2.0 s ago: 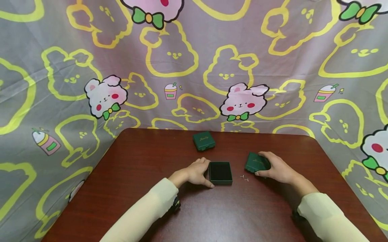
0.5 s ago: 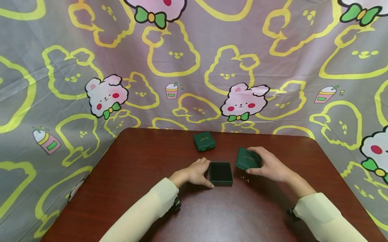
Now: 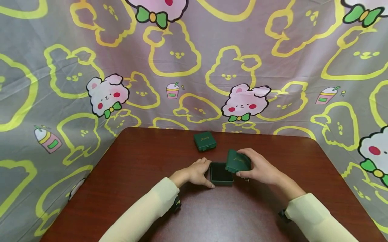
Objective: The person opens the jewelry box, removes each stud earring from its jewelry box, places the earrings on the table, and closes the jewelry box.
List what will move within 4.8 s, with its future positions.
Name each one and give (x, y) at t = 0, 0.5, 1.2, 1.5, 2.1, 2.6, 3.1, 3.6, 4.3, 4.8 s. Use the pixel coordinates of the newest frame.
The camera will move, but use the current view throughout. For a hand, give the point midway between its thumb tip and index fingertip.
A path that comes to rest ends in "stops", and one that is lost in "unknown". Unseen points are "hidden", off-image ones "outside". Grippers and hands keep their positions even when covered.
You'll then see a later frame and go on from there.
green jewelry box base: (221, 174) (221, 174) (219, 183) stops
green jewelry box lid with gold lettering: (238, 161) (229, 164) (222, 169) (220, 170) stops
right hand: (237, 163) (228, 166) (221, 171) (219, 172) (218, 175) (224, 175) stops

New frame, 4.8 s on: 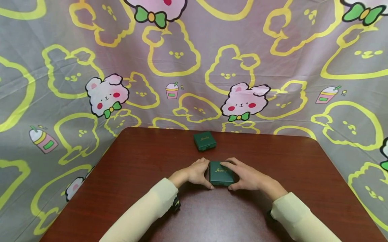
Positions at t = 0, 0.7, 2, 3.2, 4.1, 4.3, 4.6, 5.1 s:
green jewelry box base: (221, 183) (220, 183) (242, 162) (261, 155) stops
green jewelry box lid with gold lettering: (221, 171) (220, 172) (244, 153) (263, 150) stops
left hand: (212, 177) (212, 177) (213, 177) (210, 165) (199, 149) (199, 148) (199, 145) (199, 142)
right hand: (223, 176) (223, 175) (248, 156) (266, 153) (262, 150) (258, 148) (249, 145) (233, 143)

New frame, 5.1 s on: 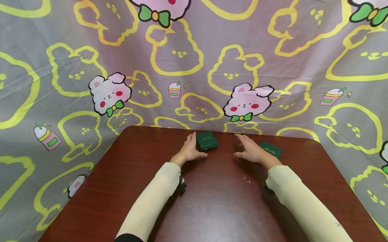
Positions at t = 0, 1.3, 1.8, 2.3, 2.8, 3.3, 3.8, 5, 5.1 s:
green jewelry box base: (207, 146) (209, 151) (210, 151) (212, 152) (215, 156) (217, 164) (217, 172) stops
green jewelry box lid with gold lettering: (207, 140) (209, 144) (210, 144) (212, 144) (215, 148) (217, 155) (217, 162) stops
left hand: (201, 142) (204, 145) (204, 145) (206, 145) (209, 150) (211, 157) (211, 164) stops
right hand: (235, 144) (218, 147) (219, 147) (222, 148) (225, 152) (227, 159) (227, 167) (222, 160) (220, 161)

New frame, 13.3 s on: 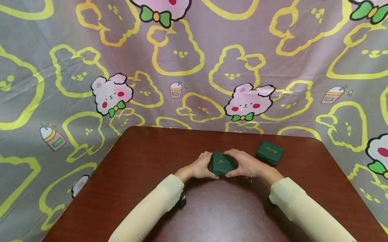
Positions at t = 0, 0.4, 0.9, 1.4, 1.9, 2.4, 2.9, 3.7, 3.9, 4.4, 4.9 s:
green jewelry box lid with gold lettering: (223, 162) (223, 160) (224, 159) (229, 157) (235, 153) (241, 153) (247, 154) (253, 155) (253, 156) stops
right hand: (224, 164) (224, 162) (225, 161) (230, 158) (237, 155) (243, 154) (249, 156) (255, 157) (254, 158) (252, 159) (251, 158)

